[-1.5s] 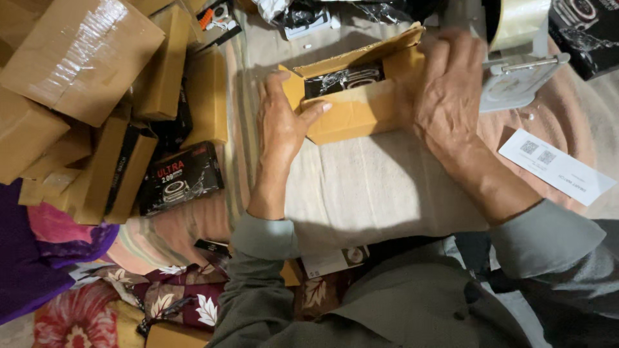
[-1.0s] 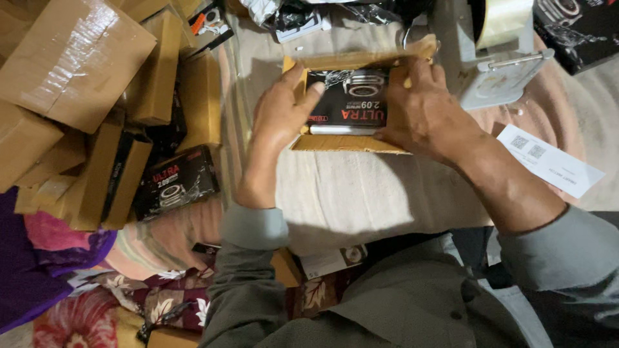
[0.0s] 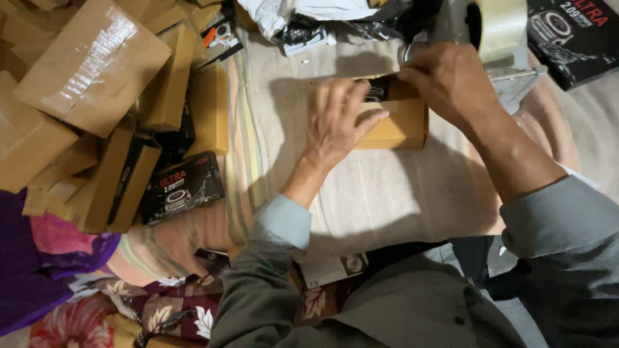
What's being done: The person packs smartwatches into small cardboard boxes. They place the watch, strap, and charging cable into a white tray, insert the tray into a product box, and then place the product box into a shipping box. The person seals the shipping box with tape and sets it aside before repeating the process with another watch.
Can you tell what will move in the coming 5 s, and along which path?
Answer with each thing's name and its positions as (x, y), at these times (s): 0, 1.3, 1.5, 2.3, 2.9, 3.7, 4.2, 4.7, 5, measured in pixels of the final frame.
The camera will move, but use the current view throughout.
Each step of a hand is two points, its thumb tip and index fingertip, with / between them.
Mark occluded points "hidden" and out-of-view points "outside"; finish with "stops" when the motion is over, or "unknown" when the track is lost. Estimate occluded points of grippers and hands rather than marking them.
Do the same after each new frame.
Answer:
small brown cardboard shipping box: (372, 114) (383, 96) (386, 90) (385, 83) stops
white leaflet with QR codes: (578, 178) (536, 161) (547, 163) outside outside outside stops
strip of clear tape: hidden hidden hidden hidden hidden hidden (501, 94) (503, 110) (498, 102)
left hand: (388, 116)/(359, 78) (407, 134)/(379, 70) (408, 128)/(381, 66) (404, 127)/(383, 52) (400, 129)/(379, 54) (474, 100)/(390, 50) stops
right hand: (400, 74)/(406, 68) (555, 189)/(557, 180) (555, 188)/(568, 169) outside (618, 56)/outside (513, 29)/(517, 26) (521, 82)/(520, 96) (523, 101)/(518, 118) (510, 104)/(507, 122)

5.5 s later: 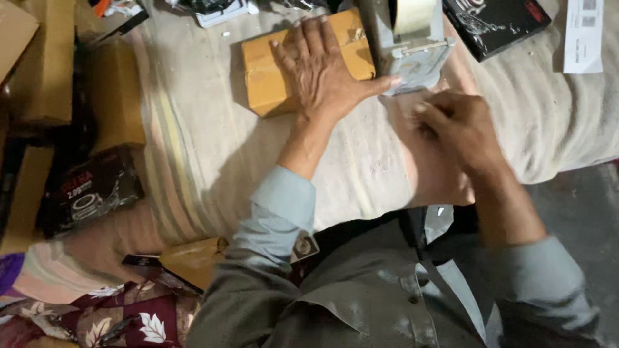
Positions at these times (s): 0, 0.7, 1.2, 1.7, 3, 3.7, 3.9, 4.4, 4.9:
small brown cardboard shipping box: (308, 64) (304, 117) (295, 109) (294, 104) (317, 108) (323, 122) (311, 115) stops
strip of clear tape: (414, 108) (322, 109) (287, 97) (286, 99) hidden hidden hidden hidden hidden
left hand: (389, 88)/(321, 19) (329, 163)/(333, 105) (305, 146)/(300, 120) (303, 154)/(295, 124) (286, 61)/(277, 59) (326, 89)/(304, 50) (381, 113)/(368, 69) (357, 153)/(343, 79) (356, 187)/(371, 131)
right hand: (423, 108)/(422, 112) (335, 99)/(338, 112) (292, 89)/(306, 84) (295, 92)/(312, 94) (276, 174)/(275, 100) (355, 161)/(360, 122) (365, 173)/(371, 137) (371, 149)/(368, 118) (395, 163)/(402, 164)

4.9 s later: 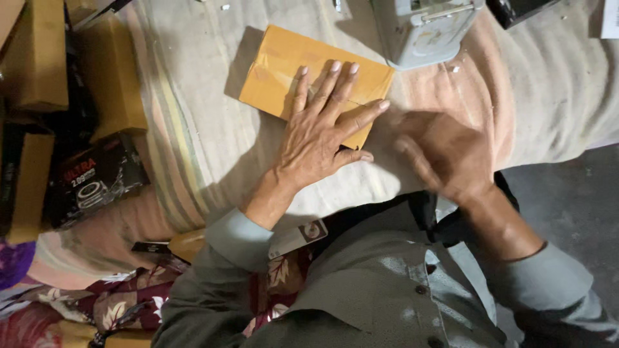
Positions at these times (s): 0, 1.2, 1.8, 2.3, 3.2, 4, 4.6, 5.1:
small brown cardboard shipping box: (315, 85) (316, 78) (320, 76) (323, 77) (321, 72) (316, 61) (322, 67) (321, 73)
strip of clear tape: hidden (430, 34) (430, 88) (386, 99) (375, 74) hidden hidden hidden
left hand: (366, 163)/(384, 100) (374, 148)/(404, 58) (375, 143)/(399, 54) (381, 141)/(378, 45) (383, 138)/(370, 65) (366, 103)/(361, 55) (306, 125)/(283, 29) (303, 37)/(271, 34)
right hand: (410, 135)/(418, 136) (455, 13)/(456, 22) (430, 97)/(431, 100) (403, 92)/(425, 50) (384, 74)/(411, 45) (344, 111)/(368, 62) (316, 125)/(301, 24) (331, 23)/(356, 10)

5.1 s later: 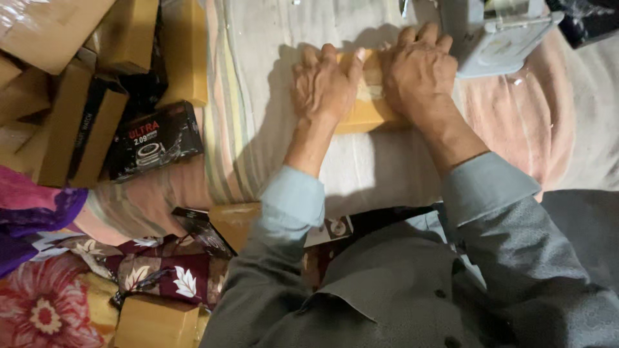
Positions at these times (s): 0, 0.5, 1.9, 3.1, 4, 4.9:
small brown cardboard shipping box: (369, 91) (369, 106) (363, 110) (385, 101) (387, 75) (380, 76)
left hand: (359, 57)/(330, 52) (341, 105)/(304, 78) (332, 142)/(319, 120) (356, 72)/(341, 69) (350, 90)/(322, 46) (360, 68)/(320, 43)
right hand: (386, 48)/(410, 38) (355, 96)/(402, 53) (387, 145)/(412, 113) (359, 77)/(376, 74) (384, 119)/(411, 71) (377, 78)/(418, 33)

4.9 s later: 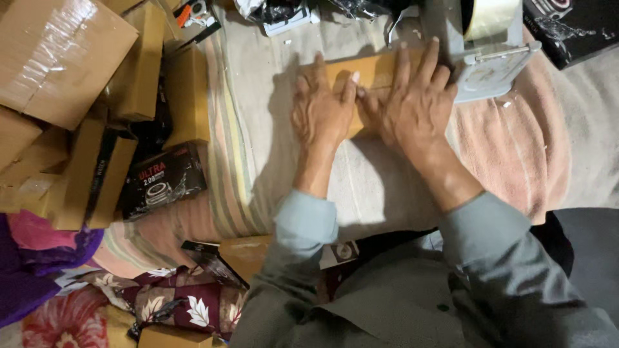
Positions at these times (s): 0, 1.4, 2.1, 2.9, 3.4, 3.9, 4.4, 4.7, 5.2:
small brown cardboard shipping box: (368, 92) (375, 125) (343, 142) (150, 310) (166, 308) (185, 306) stops
brown cardboard box with shiny taped seam: (60, 56) (60, 56) (60, 56) (60, 56) (0, 54) (86, 38) (238, 134) (171, 265) (171, 265)
taped brown cardboard box: (15, 140) (15, 140) (15, 140) (15, 140) (15, 140) (15, 140) (15, 140) (15, 140) outside
left hand: (352, 82)/(312, 60) (345, 93)/(320, 51) (378, 179)/(387, 91) (215, 268)/(207, 253) (113, 31)/(77, 5) (159, 26)/outside (276, 113)/(270, 79) (243, 172)/(219, 172) (123, 128)/(107, 48)
right hand: (368, 90)/(405, 45) (396, 133)/(406, 117) (391, 125)/(404, 96) (366, 111)/(360, 108) (355, 97)/(352, 91) stops

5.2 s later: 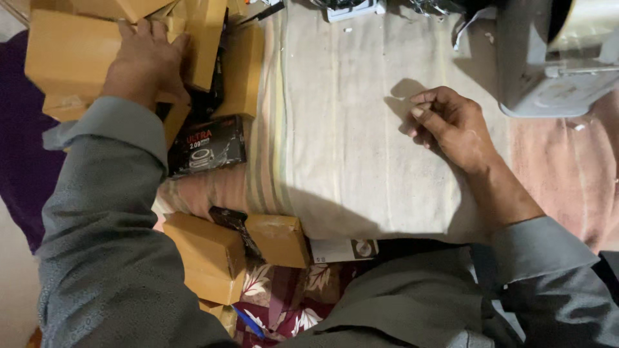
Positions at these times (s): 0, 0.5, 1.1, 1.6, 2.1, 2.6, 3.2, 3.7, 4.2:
taped brown cardboard box: (97, 56) (411, 115) (394, 122) (293, 124) (279, 202) (251, 298) stops
flat brown cardboard box: (205, 43) (205, 43) (205, 43) (205, 43) (205, 43) (202, 44) (339, 108) (362, 90) (368, 93)
left hand: (185, 105)/(184, 28) (380, 191)/(432, 129) (357, 107)/(363, 83) (287, 87)/(288, 70) (284, 189)/(288, 179) (229, 59)/(199, 33) (303, 84)/(331, 67) (355, 102)/(331, 64) (358, 138)/(375, 91)
right hand: (417, 112)/(413, 106) (441, 94)/(436, 76) (447, 101)/(452, 65) (441, 102)/(435, 83) (433, 106)/(426, 91) (427, 102)/(419, 89) (451, 86)/(430, 76) (379, 139)/(381, 87) (389, 153)/(393, 143)

